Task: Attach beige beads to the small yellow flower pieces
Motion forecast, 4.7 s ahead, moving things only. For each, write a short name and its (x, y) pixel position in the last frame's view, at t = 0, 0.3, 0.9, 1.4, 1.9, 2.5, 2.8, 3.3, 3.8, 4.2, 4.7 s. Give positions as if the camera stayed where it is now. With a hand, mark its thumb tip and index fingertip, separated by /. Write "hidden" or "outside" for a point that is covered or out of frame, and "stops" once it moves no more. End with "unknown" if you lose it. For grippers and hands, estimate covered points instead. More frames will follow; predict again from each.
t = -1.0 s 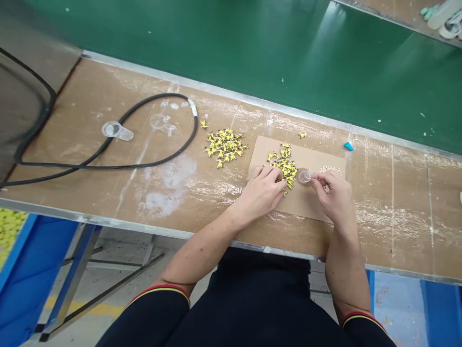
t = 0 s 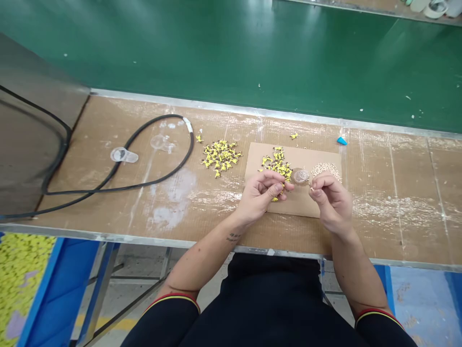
small yellow flower piece with dark tips: (283, 188) (291, 194) (291, 196) (293, 197) (292, 197) (292, 197) (292, 197) (294, 198) (292, 200) stops
tiny beige bead: (310, 189) (296, 195) (295, 196) hidden hidden hidden hidden hidden hidden hidden hidden
left hand: (285, 187)/(282, 184) (290, 195)/(284, 188) (295, 200)/(287, 196) (296, 200)/(290, 199) (294, 200)/(291, 201) (290, 198)/(292, 203) (292, 198)/(292, 199) (289, 200)/(294, 205) (291, 202)/(292, 205) stops
right hand: (311, 190)/(311, 194) (298, 197)/(297, 200) (296, 196)/(296, 200) (296, 196)/(295, 200) (295, 195)/(296, 201) (295, 195)/(295, 202) (296, 196)/(295, 202) (296, 198)/(301, 205) (295, 199)/(301, 206) (292, 199)/(299, 206) (291, 198)/(297, 206)

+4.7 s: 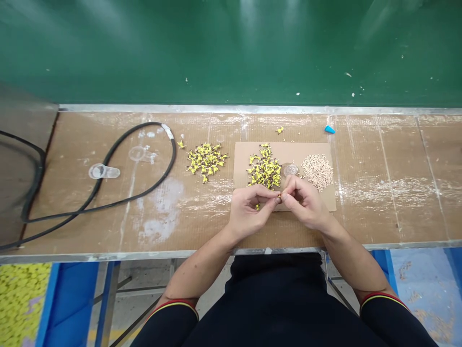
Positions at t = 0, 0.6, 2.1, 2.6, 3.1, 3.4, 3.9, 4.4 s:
left hand: (281, 200)/(278, 201) (281, 201)/(271, 188) (225, 173)/(207, 150) (227, 148)/(204, 128) (223, 147)/(209, 131) (221, 152)/(211, 137) (230, 165)/(224, 148) (276, 162)/(275, 148)

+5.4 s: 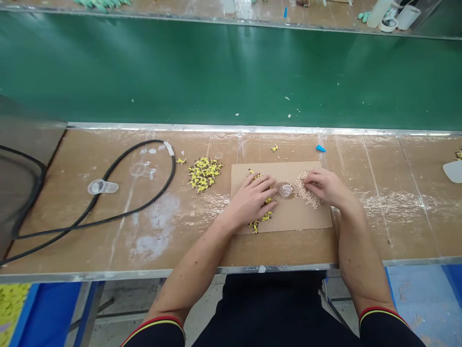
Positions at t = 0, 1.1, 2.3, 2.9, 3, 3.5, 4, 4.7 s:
small yellow flower piece with dark tips: hidden hidden hidden (263, 181) (260, 181) (263, 184) (274, 193) (282, 200)
tiny beige bead: hidden (307, 185) (285, 206) (292, 191) (291, 190) (294, 190) (292, 196) (285, 198)
left hand: (275, 201)/(277, 193) (263, 189)/(271, 193) (281, 204)/(283, 209) (263, 185)/(270, 181) (263, 186)/(268, 176) (266, 189)/(266, 181) (281, 197)/(272, 193) (282, 203)/(284, 199)
right hand: (305, 184)/(302, 188) (305, 189)/(309, 185) (288, 203)/(286, 209) (294, 190)/(290, 193) (294, 190)/(290, 193) (295, 189)/(293, 193) (292, 196)/(292, 197) (287, 202)/(286, 204)

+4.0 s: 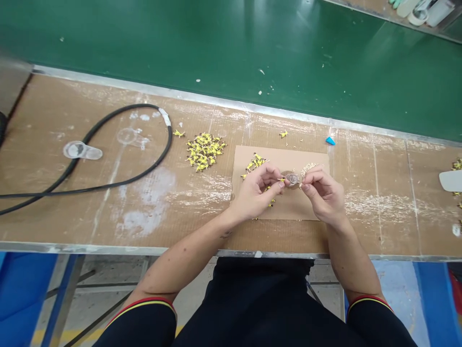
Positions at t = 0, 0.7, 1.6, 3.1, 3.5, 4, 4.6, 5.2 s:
small yellow flower piece with dark tips: (283, 180) (291, 188) (291, 189) (291, 193) (292, 193) (292, 193) (291, 194) (295, 197)
left hand: (290, 184)/(280, 180) (292, 191)/(292, 188) (293, 190)/(295, 188) (291, 192)/(294, 193) (298, 194)/(292, 193) (289, 193)/(292, 196) (289, 195)/(290, 199) (299, 197)/(295, 197)
right hand: (301, 185)/(300, 186) (295, 191)/(294, 193) (293, 188)/(293, 189) (294, 191)/(294, 195) (294, 190)/(294, 197) (293, 192)/(296, 200) (292, 193)/(297, 201) (301, 194)/(299, 200)

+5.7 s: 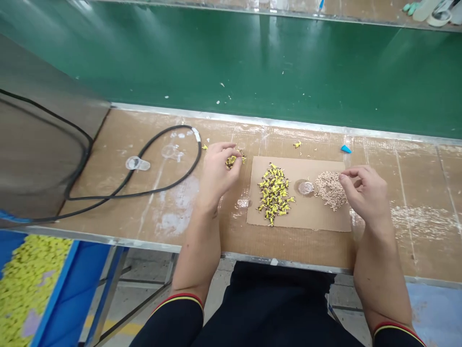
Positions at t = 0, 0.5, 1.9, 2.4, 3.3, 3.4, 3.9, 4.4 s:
tiny beige bead: hidden hidden (327, 191) (308, 204) (319, 184) (319, 185) (313, 189) (315, 189)
left hand: (239, 159)/(243, 161) (253, 169)/(258, 163) (281, 189)/(287, 196) (306, 203)/(305, 206) (280, 181)/(292, 180) (279, 181)/(293, 177) (279, 179)/(286, 158) (281, 181)/(290, 168)
right hand: (340, 176)/(339, 180) (328, 186)/(326, 189) (327, 191)/(332, 184) (308, 205)/(313, 200) (322, 185)/(319, 191) (320, 186)/(318, 191) (314, 189)/(315, 195) (318, 188)/(318, 195)

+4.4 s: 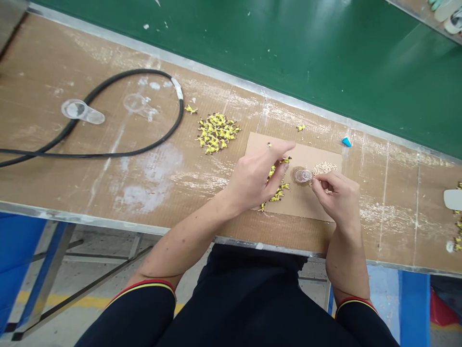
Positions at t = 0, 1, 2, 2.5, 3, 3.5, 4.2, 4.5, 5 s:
small yellow flower piece with dark tips: (286, 161) (309, 193) (309, 195) (310, 195) (308, 196) (308, 197) (306, 198) (307, 198) (278, 151)
tiny beige bead: (311, 179) (314, 193) hidden hidden hidden hidden hidden hidden hidden
left hand: (283, 166)/(296, 152) (311, 194)/(314, 192) (308, 195)/(310, 195) (307, 195)/(309, 197) (306, 195)/(308, 199) (305, 196)/(306, 201) (302, 197)/(304, 201) (307, 198)/(305, 200) (270, 155)/(273, 158)
right hand: (315, 179)/(313, 186) (318, 195)/(316, 201) (312, 194)/(313, 200) (311, 194)/(312, 200) (308, 195)/(312, 202) (308, 197)/(314, 205) (307, 198)/(314, 206) (308, 201)/(312, 206) (346, 174)/(348, 188)

